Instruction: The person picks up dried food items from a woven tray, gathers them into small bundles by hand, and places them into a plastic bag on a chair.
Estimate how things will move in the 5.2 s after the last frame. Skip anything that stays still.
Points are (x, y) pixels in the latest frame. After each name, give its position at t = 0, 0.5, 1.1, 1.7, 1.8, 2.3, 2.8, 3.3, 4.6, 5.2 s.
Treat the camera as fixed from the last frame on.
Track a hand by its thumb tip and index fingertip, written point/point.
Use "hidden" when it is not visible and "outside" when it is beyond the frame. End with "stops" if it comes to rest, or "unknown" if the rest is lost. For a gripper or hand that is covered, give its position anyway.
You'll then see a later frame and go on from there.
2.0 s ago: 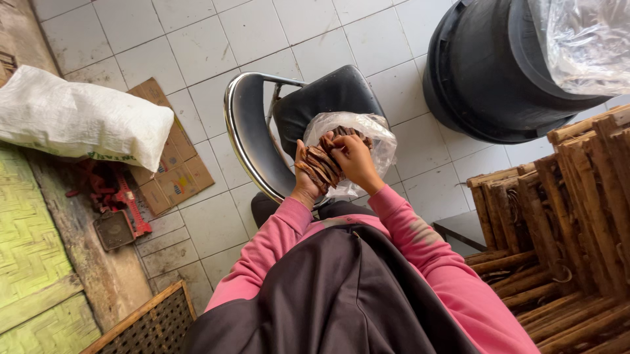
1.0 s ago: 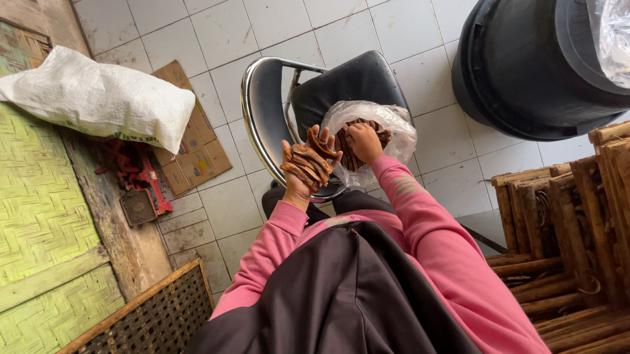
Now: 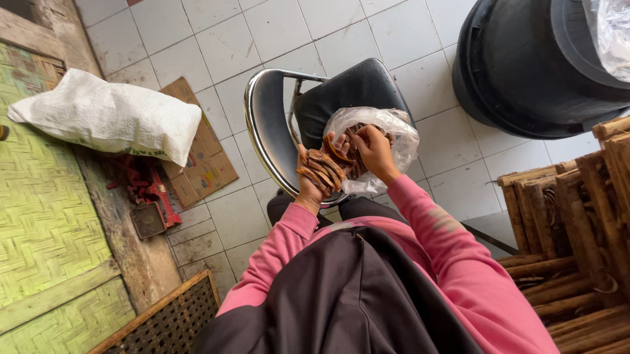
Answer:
bundle of dried banana slices: (323, 167) (326, 169) (325, 171) (315, 166) (315, 163) (318, 164) (331, 167) (335, 174) (322, 150) (326, 175)
left hand: (297, 142)/(332, 132) (304, 144)/(338, 140) (302, 146)/(334, 140) (291, 141)/(322, 132) (291, 140)/(320, 131) (295, 141)/(325, 132) (313, 141)/(343, 139) (316, 145)/(349, 145) (301, 123)/(329, 118) (312, 145)/(340, 145)
right hand: (355, 137)/(358, 136) (341, 160)/(344, 138) (377, 146)/(367, 138) (355, 128)/(355, 128) (351, 121)/(354, 120) (344, 131)/(348, 126) (346, 160)/(346, 145) (357, 163)/(356, 151) (359, 142)/(362, 136) (371, 154)/(371, 148)

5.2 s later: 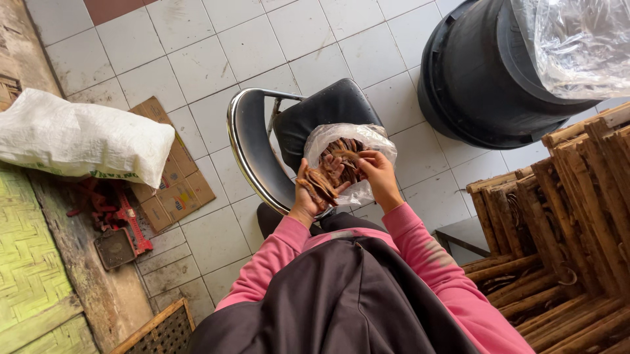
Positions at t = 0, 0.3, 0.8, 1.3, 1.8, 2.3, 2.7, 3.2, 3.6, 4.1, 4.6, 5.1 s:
bundle of dried banana slices: (319, 186) (320, 183) (320, 179) (324, 180) (322, 182) (323, 176) (328, 175) (332, 178) (337, 180) (336, 174) (334, 176) (325, 178)
left hand: (301, 158)/(329, 155) (301, 157)/(328, 153) (300, 151)/(327, 147) (307, 151)/(335, 150) (305, 156)/(333, 153) (304, 154)/(328, 150) (307, 156)/(326, 156) (327, 157)/(330, 157) (332, 160)/(335, 158) (329, 158)/(331, 152) (329, 163)/(331, 155) (324, 167)/(324, 160)
right hand: (360, 159)/(359, 153) (360, 143)/(360, 139) (353, 147)/(358, 145) (336, 170)/(338, 164) (357, 138)/(357, 139) (347, 147)/(347, 147) (324, 185)/(326, 171) (360, 158)/(358, 154) (358, 143)/(357, 137) (355, 149)/(353, 141) (336, 174)/(336, 162) (346, 144)/(345, 137)

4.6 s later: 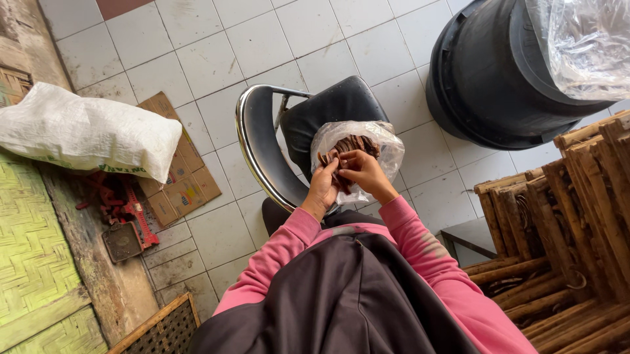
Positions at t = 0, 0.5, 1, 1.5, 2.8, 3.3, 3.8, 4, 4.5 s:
bundle of dried banana slices: (339, 173) (329, 174) (334, 169) (334, 171) (347, 168) (346, 161) (352, 163) (352, 165) hidden
left hand: (334, 159)/(336, 151) (328, 163)/(328, 155) (334, 164)/(333, 152) (331, 161)/(331, 157) (346, 163)/(342, 149) (342, 166)/(339, 147) (359, 168)/(345, 147) (350, 163)/(341, 146) (365, 161)/(381, 136)
right hand: (340, 171)/(341, 158) (351, 140)/(351, 133) (351, 144)/(348, 139) (350, 164)/(346, 157) (352, 173)/(354, 158) (366, 132)/(367, 135) (364, 139)/(367, 141) (361, 145)/(355, 146) (349, 177)/(344, 165)

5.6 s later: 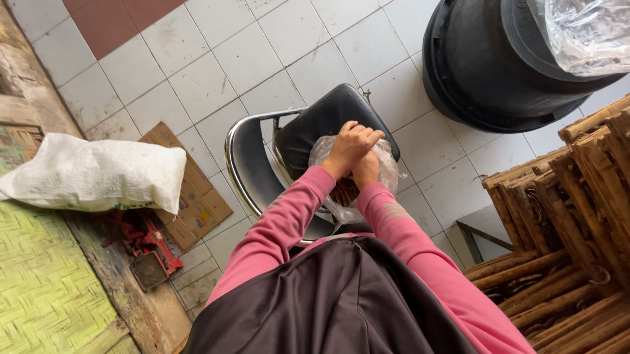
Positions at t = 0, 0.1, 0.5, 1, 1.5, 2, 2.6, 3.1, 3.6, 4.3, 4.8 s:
left hand: (372, 139)/(380, 134) (374, 141)/(381, 136) (377, 153)/(386, 144) (470, 210)/(485, 191) outside outside outside outside outside outside outside
right hand: (351, 153)/(353, 148) (355, 152)/(356, 148) (359, 158)/(364, 151) (416, 188)/(435, 179) outside outside outside outside outside outside outside

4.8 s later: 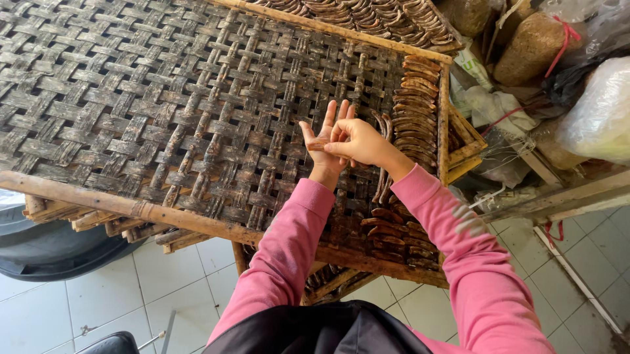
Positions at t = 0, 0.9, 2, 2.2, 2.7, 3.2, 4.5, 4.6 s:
bundle of dried banana slices: (330, 148) (333, 156) (330, 153) (329, 154) (339, 158) (340, 158) (339, 152) (337, 150)
left hand: (298, 123)/(332, 100) (303, 119)/(345, 98) (298, 119)/(339, 96) (296, 119)/(338, 96) (312, 116)/(361, 99) (312, 122)/(357, 103) (310, 122)/(353, 104) (308, 122)/(350, 100)
right hand: (326, 148)/(335, 147) (323, 137)/(322, 133) (380, 120)/(383, 111) (385, 116)/(382, 114) (356, 131)/(349, 130) (373, 93)/(369, 91) (338, 125)/(341, 123) (336, 129)/(338, 127)

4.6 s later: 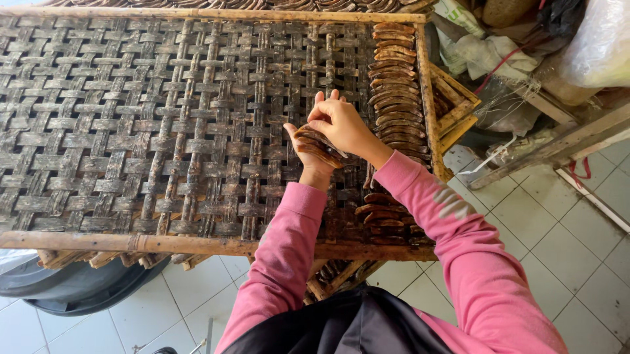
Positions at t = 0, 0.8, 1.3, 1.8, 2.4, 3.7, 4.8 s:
bundle of dried banana slices: (319, 145) (315, 140) (321, 141) (328, 149) (321, 138) (327, 144) (313, 217)
left hand: (284, 121)/(322, 91) (273, 121)/(310, 87) (280, 116)/(322, 86) (294, 120)/(336, 111) (280, 123)/(318, 90) (286, 120)/(329, 91) (258, 199)/(304, 162)
right hand: (310, 124)/(313, 121) (361, 146)/(363, 138) (362, 102)/(361, 97) (322, 118)/(327, 113) (339, 142)/(339, 124) (344, 119)/(340, 114) (293, 181)/(286, 173)

